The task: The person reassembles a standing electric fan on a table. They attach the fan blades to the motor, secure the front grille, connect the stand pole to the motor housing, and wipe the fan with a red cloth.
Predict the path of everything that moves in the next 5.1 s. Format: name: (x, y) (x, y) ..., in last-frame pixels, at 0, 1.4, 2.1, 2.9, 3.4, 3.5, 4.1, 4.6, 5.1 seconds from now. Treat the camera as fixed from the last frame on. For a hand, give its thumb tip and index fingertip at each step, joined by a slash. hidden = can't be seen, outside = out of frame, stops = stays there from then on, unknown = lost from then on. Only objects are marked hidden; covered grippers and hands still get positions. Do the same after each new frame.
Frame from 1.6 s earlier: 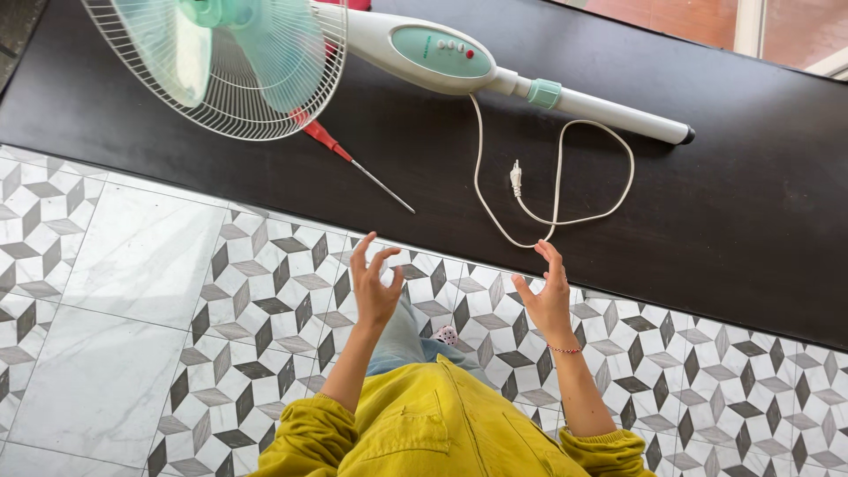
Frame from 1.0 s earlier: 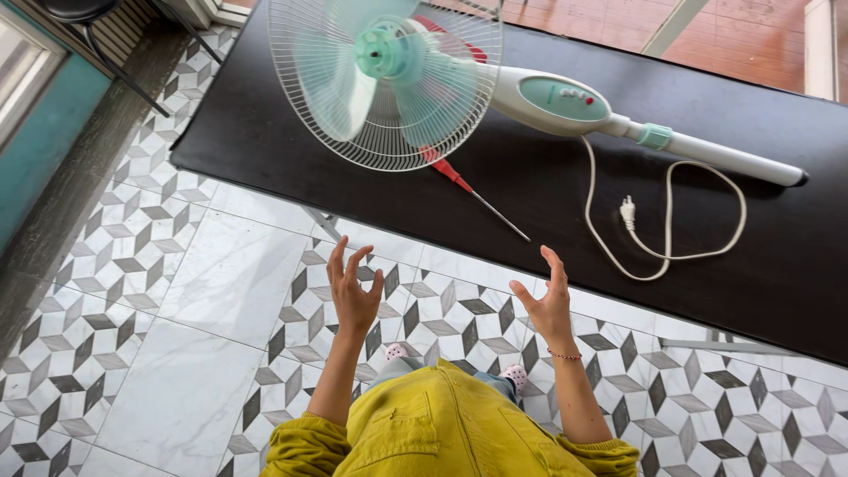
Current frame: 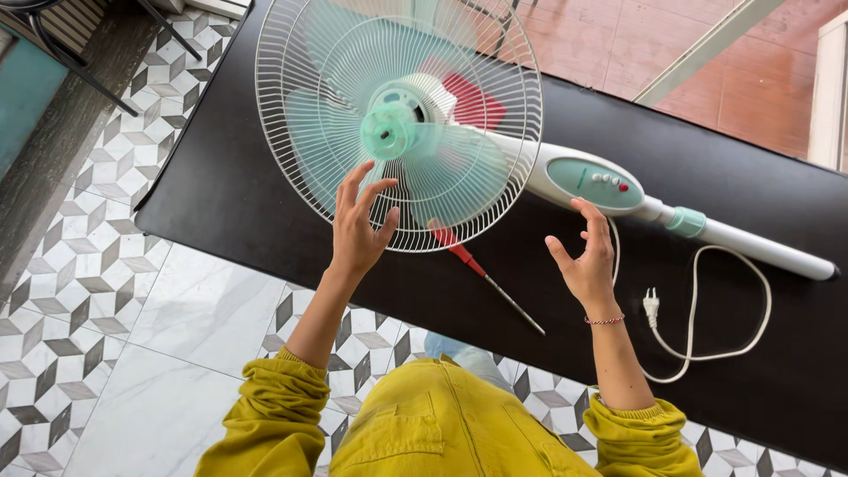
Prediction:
white and mint standing fan: (435, 130) (427, 157) (427, 165) (425, 174) (428, 174) (430, 175) (433, 167) (432, 152) (440, 135)
red cloth: (472, 103) (472, 103) (448, 94) (450, 106) (448, 108) (446, 105) (489, 102) (687, 145) (671, 200)
left hand: (396, 208)/(391, 183) (410, 199)/(382, 176) (408, 198)/(382, 179) (232, 68)/(224, 67) (267, 75)/(293, 106) (268, 79)/(294, 109) (269, 84)/(295, 114) (275, 81)/(299, 106) (274, 106)/(248, 87)
right hand: (548, 238)/(576, 202) (489, 99)/(502, 117) (476, 102)/(476, 102) (479, 135)/(492, 139) (488, 120)/(490, 130) (484, 114)/(487, 125) (540, 89)/(544, 115) (731, 133)/(740, 126) (718, 211)/(719, 218)

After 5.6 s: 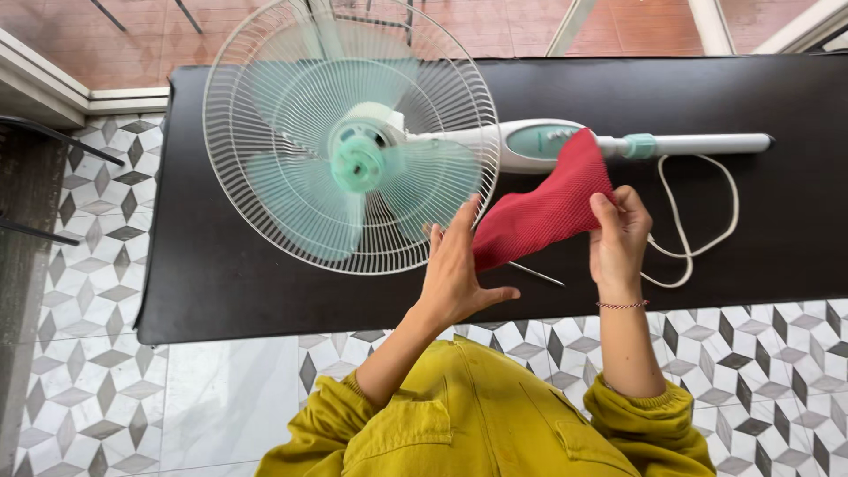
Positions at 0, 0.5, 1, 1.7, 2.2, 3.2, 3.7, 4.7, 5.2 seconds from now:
red cloth: (550, 205) (534, 350) (517, 384) (388, 442) (406, 401) (417, 250) (370, 103) (364, 150) (336, 137)
left hand: (508, 284)/(472, 203) (517, 353)/(529, 340) (451, 377)/(475, 359) (357, 460)/(326, 402) (378, 427)/(372, 400) (390, 307)/(393, 244) (271, 179)/(230, 133) (265, 132)/(263, 109) (280, 110)/(306, 96)
right hand: (598, 197)/(609, 214) (591, 348)/(604, 281) (563, 345)/(545, 340) (431, 453)/(430, 403) (434, 395)/(427, 380) (413, 264)/(436, 216) (357, 135)/(375, 72) (363, 175)/(362, 121) (343, 159)/(330, 109)

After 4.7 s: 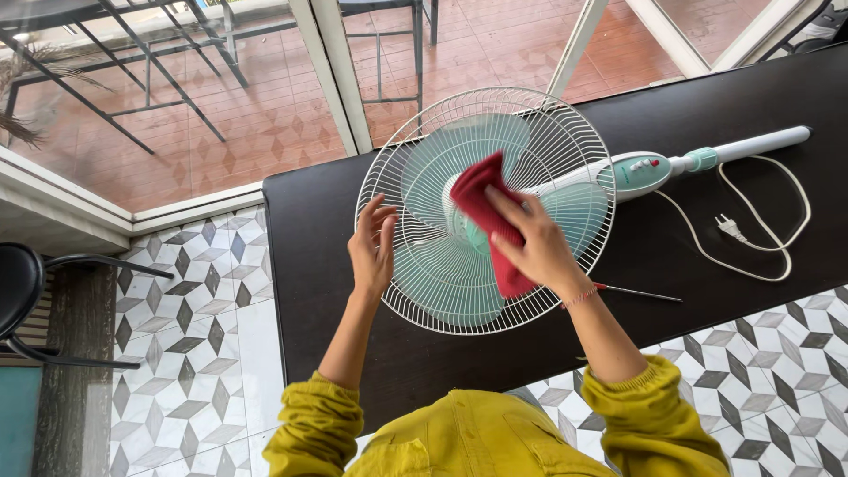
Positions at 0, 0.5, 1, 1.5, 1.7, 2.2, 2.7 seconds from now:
red cloth: (493, 216) (452, 210) (435, 216) (437, 230) (475, 181) (467, 233) (430, 239)
left hand: (389, 218)/(381, 198) (397, 196)/(413, 179) (397, 202)/(408, 184) (396, 209)/(407, 192) (398, 217)/(406, 197) (397, 220)/(407, 200) (380, 227)/(407, 215)
right hand: (493, 238)/(491, 191) (458, 228)/(447, 186) (437, 237)/(424, 194) (438, 247)/(426, 203) (470, 199)/(471, 151) (467, 255)/(457, 213) (434, 261)/(422, 220)

